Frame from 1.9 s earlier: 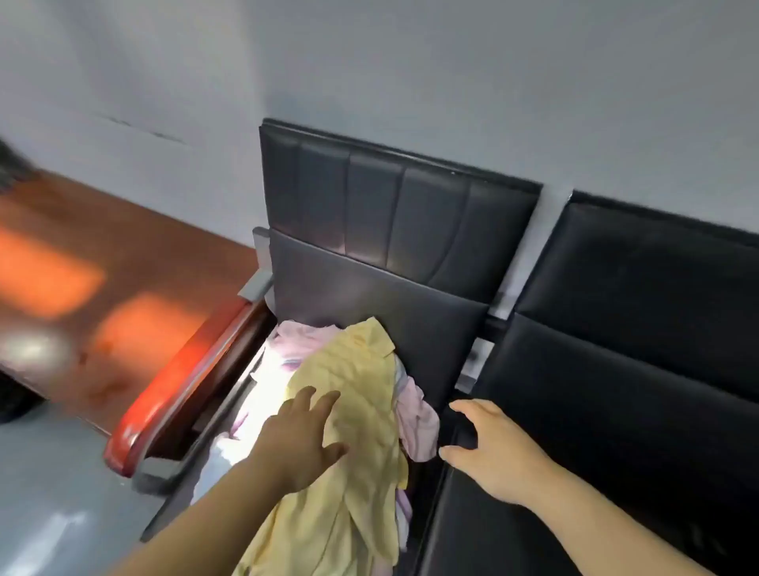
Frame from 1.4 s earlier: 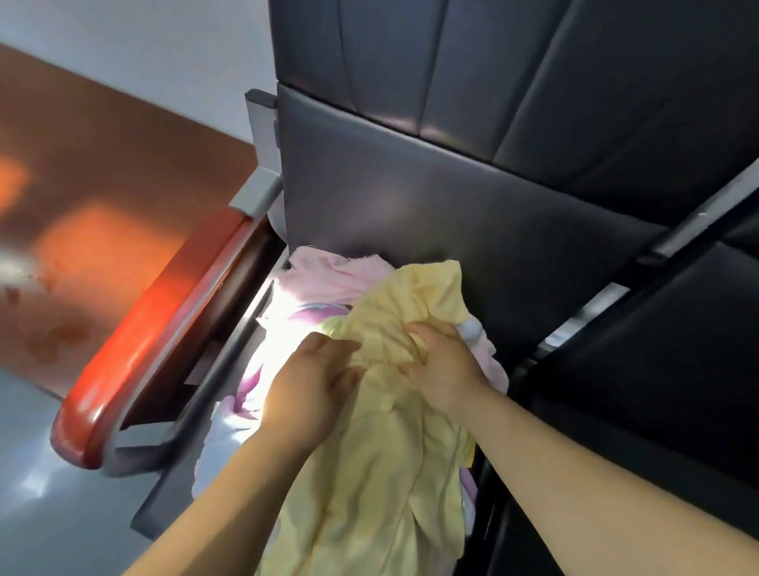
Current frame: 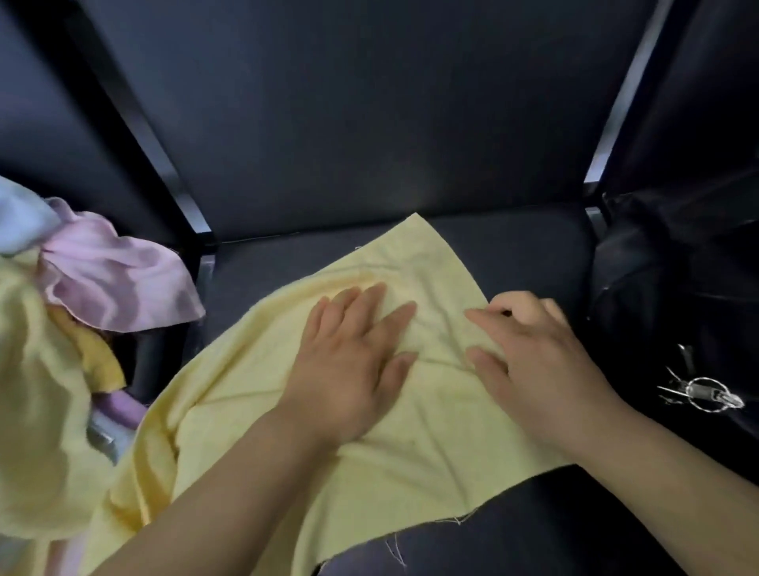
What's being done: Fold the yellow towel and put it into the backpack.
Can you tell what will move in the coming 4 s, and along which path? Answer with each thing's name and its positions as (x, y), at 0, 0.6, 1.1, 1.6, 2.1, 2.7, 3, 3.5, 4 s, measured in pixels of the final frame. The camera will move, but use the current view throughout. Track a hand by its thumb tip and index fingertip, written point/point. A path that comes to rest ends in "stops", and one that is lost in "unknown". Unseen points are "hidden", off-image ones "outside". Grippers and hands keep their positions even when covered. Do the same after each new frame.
yellow towel: (374, 410) (370, 557) outside (378, 573) outside outside outside outside outside
left hand: (407, 353)/(408, 306) (405, 524)/(388, 432) (401, 523)/(402, 447) (376, 462)/(406, 434) (364, 478)/(385, 477) (366, 520)/(398, 548) (343, 499)/(369, 536) (327, 495)/(363, 532) (361, 542)/(382, 555)
right hand: (476, 356)/(471, 324) (505, 496)/(483, 436) (511, 509)/(472, 456) (504, 463)/(458, 429) (507, 487)/(478, 502) (513, 491)/(491, 516) outside outside (494, 538)/(488, 567)

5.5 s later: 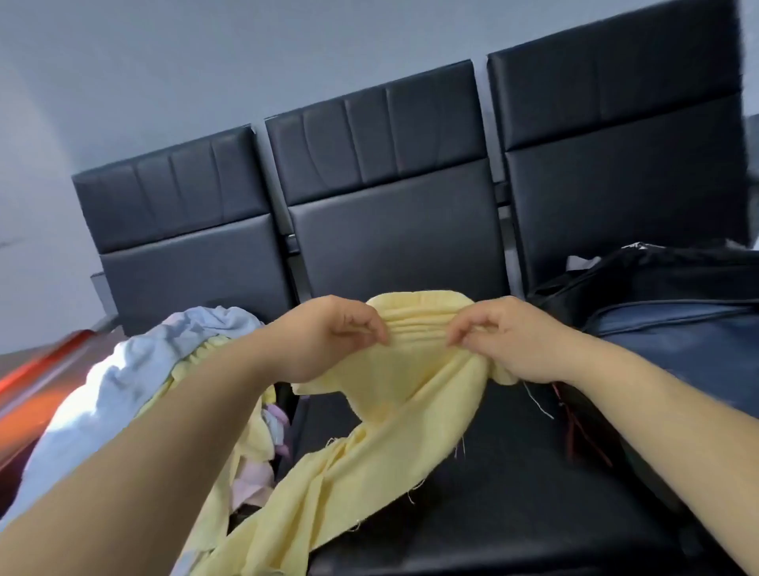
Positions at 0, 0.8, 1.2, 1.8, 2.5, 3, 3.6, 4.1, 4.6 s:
yellow towel: (397, 410) (442, 340) (334, 357) (386, 392) (337, 196) (401, 399) (420, 449) (419, 490) (420, 498)
left hand: (374, 337)/(390, 345) (312, 192)/(334, 177) (259, 247)/(280, 237) (289, 334)/(312, 315) (240, 164)/(268, 147) (334, 410)/(352, 385) (344, 452)/(366, 436) (336, 476)/(355, 459) (335, 410)/(336, 412)
right hand: (454, 338)/(440, 347) (448, 222)/(423, 194) (403, 153)/(380, 180) (428, 295)/(408, 291) (392, 131)/(358, 138) (474, 400)/(451, 382) (488, 434)/(465, 425) (489, 469)/(467, 454) (458, 404)/(454, 395)

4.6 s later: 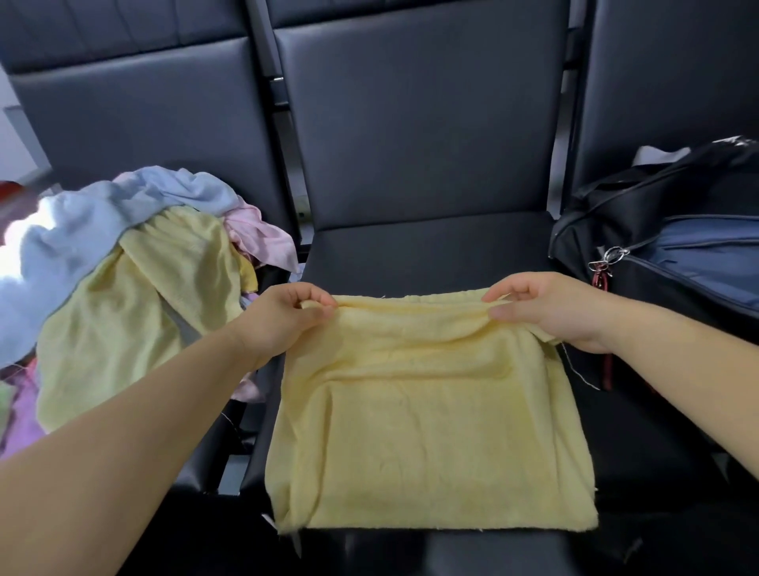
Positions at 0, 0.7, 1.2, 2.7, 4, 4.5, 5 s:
yellow towel: (427, 410) (425, 407) (426, 409) (425, 401) (426, 298) (428, 358) (426, 363)
left hand: (331, 308)/(333, 310) (326, 308)/(323, 301) (308, 297)/(310, 289) (300, 296)/(302, 299) (273, 303)/(281, 300) (303, 326)/(311, 326) (327, 288)/(336, 288)
right hand: (484, 313)/(480, 303) (494, 326)/(487, 312) (494, 312)/(488, 309) (519, 289)/(513, 288) (549, 277)/(538, 271) (543, 332)/(528, 325) (482, 306)/(482, 300)

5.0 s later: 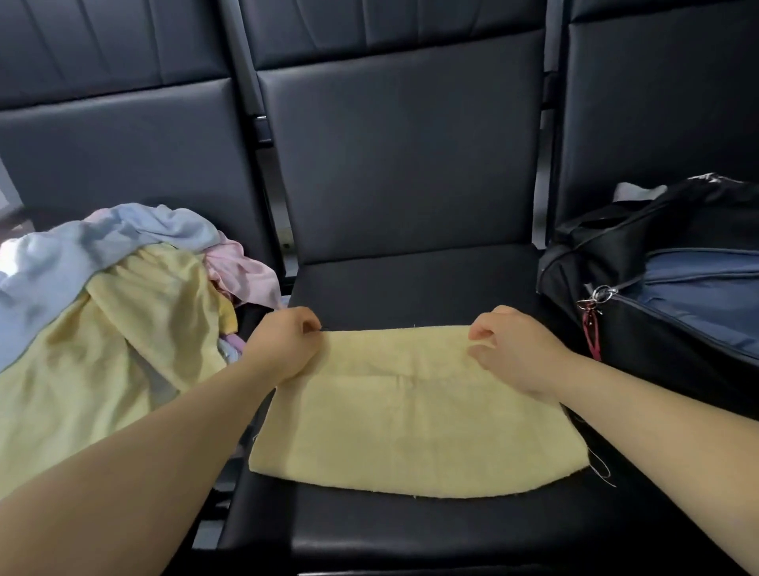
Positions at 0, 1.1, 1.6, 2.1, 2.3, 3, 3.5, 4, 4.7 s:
yellow towel: (415, 410) (426, 406) (426, 401) (422, 402) (421, 402) (418, 411) (418, 413) (417, 368) (426, 383)
left hand: (311, 330)/(320, 330) (385, 362)/(381, 332) (381, 361)/(379, 331) (378, 359)/(372, 335) (376, 370)/(370, 362) (332, 405)/(359, 386) (285, 374)/(289, 363) (289, 308)/(295, 302) (408, 373)/(413, 347)
right hand: (472, 348)/(471, 341) (500, 327)/(504, 326) (536, 310)/(539, 313) (500, 382)/(493, 363) (508, 380)/(495, 367) (512, 376)/(505, 355) (529, 364)/(530, 350) (517, 293)/(519, 280) (512, 381)/(495, 391)

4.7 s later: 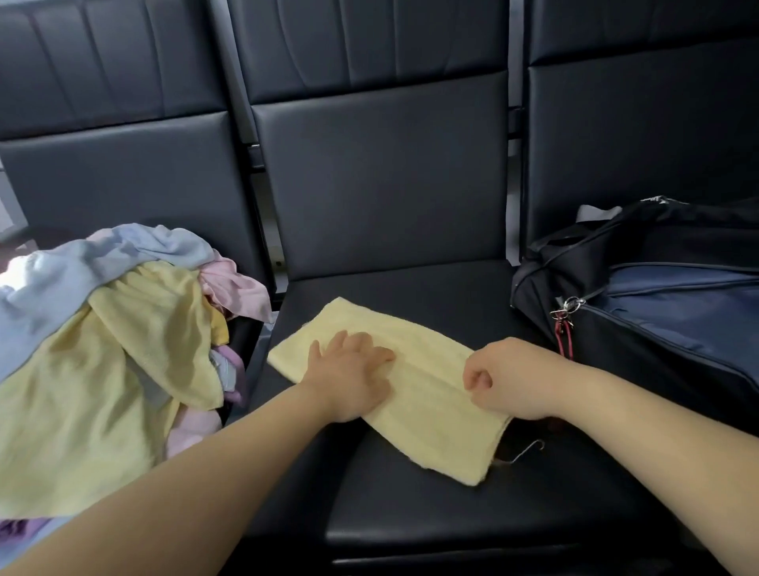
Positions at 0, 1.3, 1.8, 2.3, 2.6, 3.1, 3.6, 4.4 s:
yellow towel: (403, 386) (426, 396) (422, 405) (422, 407) (422, 401) (432, 429) (436, 416) (439, 431)
left hand: (387, 377)/(393, 354) (362, 397)/(359, 395) (360, 332)/(368, 332) (383, 369)/(394, 358) (394, 438)/(406, 399) (396, 469)/(402, 402) (394, 394)/(386, 368) (390, 408)/(404, 397)
right hand: (480, 382)/(465, 392) (484, 407)/(476, 386) (465, 340)/(462, 331) (474, 347)/(472, 335) (443, 448)/(432, 423) (461, 432)/(445, 421) (480, 417)/(469, 393) (464, 418)/(442, 422)

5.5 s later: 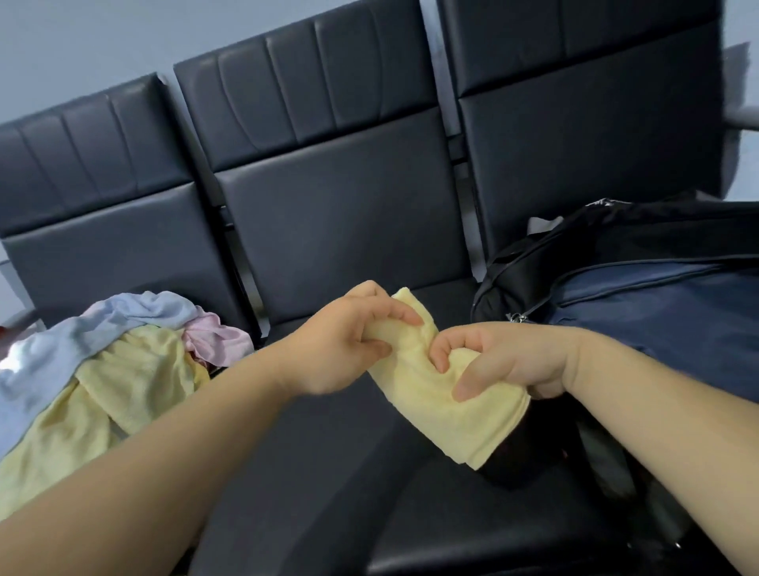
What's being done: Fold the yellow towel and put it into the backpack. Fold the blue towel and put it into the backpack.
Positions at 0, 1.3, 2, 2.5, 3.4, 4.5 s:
yellow towel: (441, 386) (617, 290) (578, 302) (569, 300) (481, 297) hidden
light blue towel: (65, 350) (65, 350) (65, 350) (65, 350) (65, 350) outside
left hand: (381, 346)/(420, 323) (543, 329)/(524, 270) (529, 298)/(509, 230) (522, 304)/(497, 240) (159, 391)/(147, 354) outside
right hand: (458, 403)/(441, 378) (619, 291)/(601, 269) (577, 315)/(555, 283) (563, 307)/(555, 279) (242, 367)/(237, 337) (59, 316)/(33, 305)

